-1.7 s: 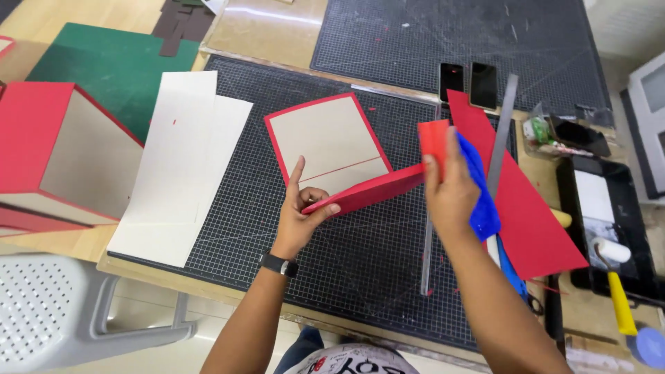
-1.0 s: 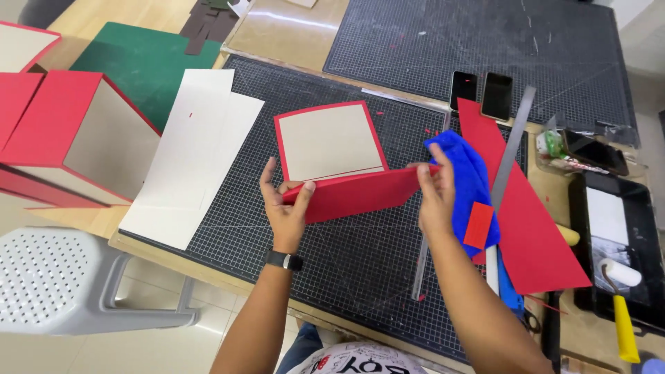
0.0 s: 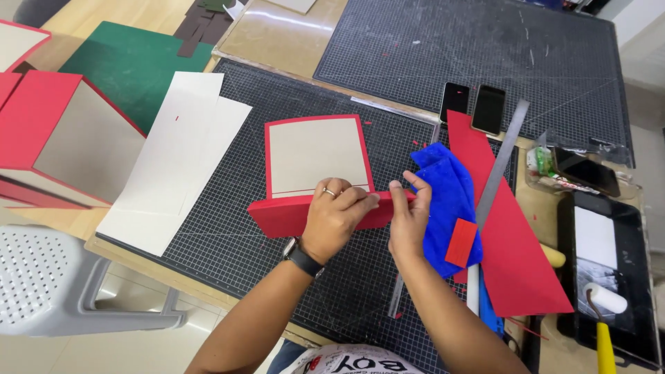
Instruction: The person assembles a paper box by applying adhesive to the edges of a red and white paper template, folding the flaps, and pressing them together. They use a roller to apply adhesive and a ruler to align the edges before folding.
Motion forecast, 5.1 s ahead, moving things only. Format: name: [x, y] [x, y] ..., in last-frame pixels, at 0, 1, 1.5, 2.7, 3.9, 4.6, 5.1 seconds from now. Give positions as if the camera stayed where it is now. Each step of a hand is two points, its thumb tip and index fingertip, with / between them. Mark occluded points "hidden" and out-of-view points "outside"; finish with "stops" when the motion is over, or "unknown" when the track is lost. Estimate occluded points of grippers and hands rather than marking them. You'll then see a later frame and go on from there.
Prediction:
red-covered folding cardboard cover: [315, 185] [316, 182] [319, 181] [303, 194] [310, 183] [319, 181] [305, 148]
left hand: [377, 203]/[375, 201] [374, 194]/[370, 190] [364, 191]/[362, 181] [291, 205]/[284, 201] [267, 189]/[272, 190] [263, 187]/[269, 191] [258, 178]/[246, 166]
right hand: [391, 182]/[405, 171] [400, 193]/[397, 191] [386, 187]/[385, 183] [316, 201]/[311, 196] [402, 179]/[397, 173] [400, 176]/[401, 174] [478, 233]/[489, 230]

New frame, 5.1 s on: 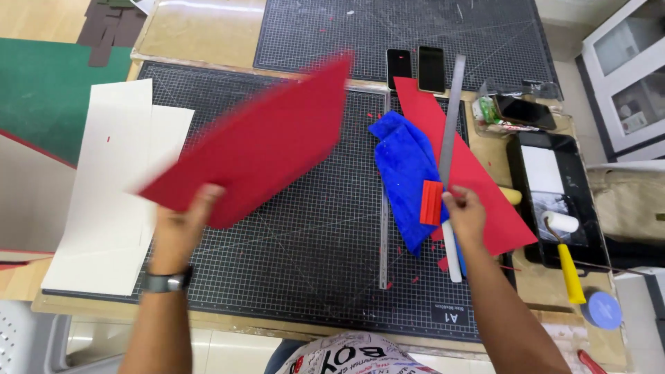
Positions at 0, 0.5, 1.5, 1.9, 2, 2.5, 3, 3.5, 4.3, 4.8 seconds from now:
red-covered folding cardboard cover: [258, 145] outside [212, 241] [210, 238] [209, 239] [207, 238] [209, 233] stops
small red plastic scraper: [431, 203] [434, 193] [324, 164] [314, 157] [294, 175] [300, 145] [274, 135] [268, 136] [265, 135] [305, 137]
left hand: [213, 188]/[197, 177] [53, 271]/[19, 253] [301, 197]/[293, 185] [299, 196]/[291, 186] stops
right hand: [444, 192]/[453, 187] [430, 196]/[443, 192] [339, 185]/[337, 175] [331, 180]/[329, 170] [318, 195]/[314, 181] [317, 165]/[315, 156] [296, 158]/[293, 146] [293, 155]/[288, 145] [290, 151]/[288, 146] [326, 160]/[322, 150]

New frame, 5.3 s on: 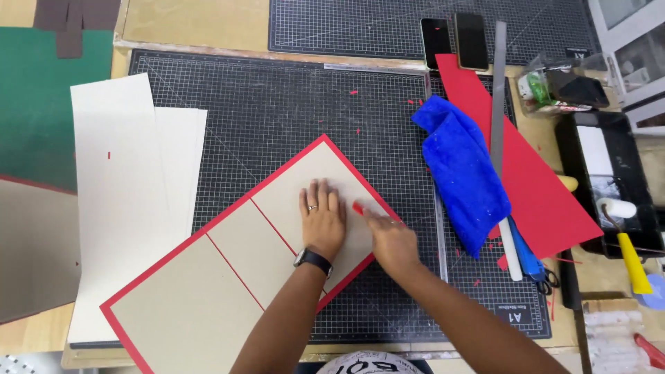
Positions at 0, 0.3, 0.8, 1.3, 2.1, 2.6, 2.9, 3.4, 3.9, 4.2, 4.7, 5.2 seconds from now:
red-covered folding cardboard cover: [255, 256] [254, 257] [255, 259] [257, 256] [263, 264] [264, 262] [265, 262] [264, 265] [267, 264] [267, 266] [265, 262] [270, 267]
small red plastic scraper: [359, 209] [372, 221] [400, 215] [374, 209] [380, 196] [364, 179] [391, 216] [402, 231] [330, 135] [377, 201] [318, 126] [319, 134]
right hand: [381, 225]/[368, 206] [392, 241]/[382, 220] [407, 236]/[401, 218] [391, 223]/[382, 204] [387, 197]/[378, 186] [376, 183]/[363, 175] [403, 215]/[385, 209] [412, 228]/[394, 223] [341, 137]/[332, 132] [388, 194]/[374, 193] [331, 129]/[324, 121] [331, 135]/[325, 130]

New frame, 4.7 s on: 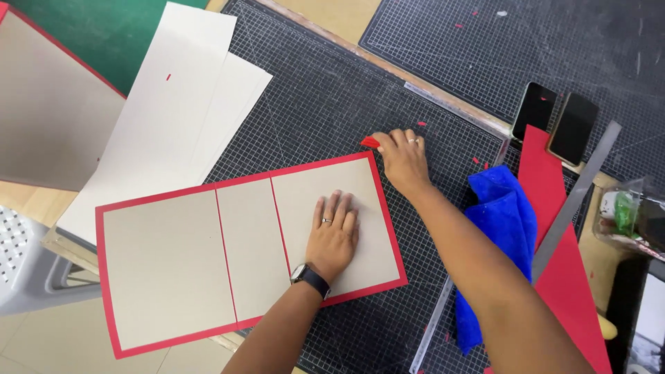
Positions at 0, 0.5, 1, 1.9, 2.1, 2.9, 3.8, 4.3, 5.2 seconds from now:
red-covered folding cardboard cover: [255, 249] [256, 256] [255, 254] [252, 249] [251, 249] [255, 254] [253, 292] [279, 317] [321, 300]
small red plastic scraper: [370, 143] [366, 151] [364, 161] [389, 278] [389, 280] [400, 142] [438, 188] stops
left hand: [358, 227]/[355, 214] [360, 230]/[356, 216] [359, 228]/[356, 216] [356, 231]/[354, 217] [356, 228]/[354, 214] [357, 229]/[356, 216] [347, 367]/[358, 308] outside/[291, 366] [215, 294]/[140, 246]
right hand: [381, 152]/[377, 142] [378, 158]/[374, 151] [372, 167]/[367, 161] [402, 284]/[392, 273] [406, 285]/[394, 274] [402, 156]/[409, 137] [378, 302]/[381, 289] outside [442, 228]/[450, 199]

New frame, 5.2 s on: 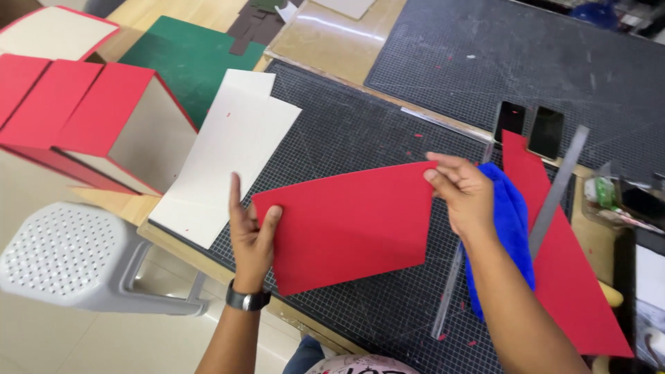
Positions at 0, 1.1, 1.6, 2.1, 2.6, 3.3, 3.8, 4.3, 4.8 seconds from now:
red-covered folding cardboard cover: [348, 226] [347, 233] [210, 118] [283, 224] [301, 225] [302, 218] stops
flat steel ruler: [558, 190] [558, 190] [548, 197] [553, 189] [580, 199] [379, 240] stops
left hand: [280, 210]/[237, 177] [310, 272]/[309, 263] [205, 212]/[198, 197] [341, 265]/[373, 222] [394, 263]/[394, 226] [351, 198]/[354, 187] [354, 198]/[360, 182] [352, 201]/[362, 185] [353, 199]/[358, 175]
right hand: [430, 174]/[433, 155] [464, 242]/[467, 229] [543, 249]/[549, 245] [528, 228]/[548, 237] [571, 234]/[573, 232] [392, 311]/[405, 293] stops

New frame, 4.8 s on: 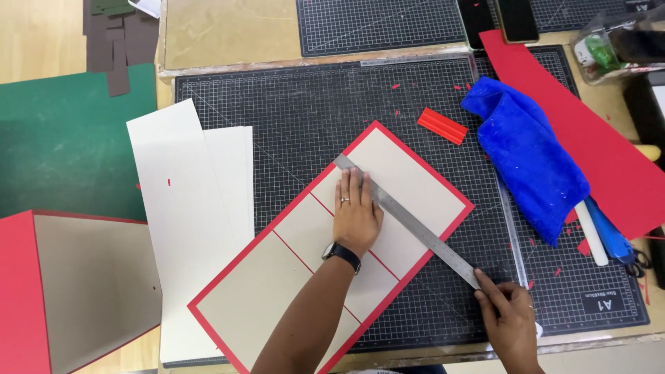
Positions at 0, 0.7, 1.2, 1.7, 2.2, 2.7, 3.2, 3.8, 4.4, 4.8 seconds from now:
flat steel ruler: [419, 230] [416, 230] [416, 230] [418, 229] [418, 230] [417, 228] [417, 228] [417, 229] [410, 229] [426, 206]
left hand: [375, 202]/[366, 174] [375, 203]/[366, 174] [379, 205]/[366, 176] [381, 205]/[365, 176] [384, 201]/[366, 173] [384, 201]/[366, 172] [382, 205]/[365, 175] [382, 204]/[365, 176] [299, 217]/[281, 194] [288, 243]/[264, 220]
right hand: [479, 297]/[479, 273] [474, 296]/[475, 274] [472, 295]/[472, 276] [471, 294]/[471, 275] [475, 296]/[474, 274] [475, 295]/[474, 275] [471, 293]/[469, 276] [469, 294]/[471, 276] [453, 297]/[458, 290] [411, 268]/[415, 265]

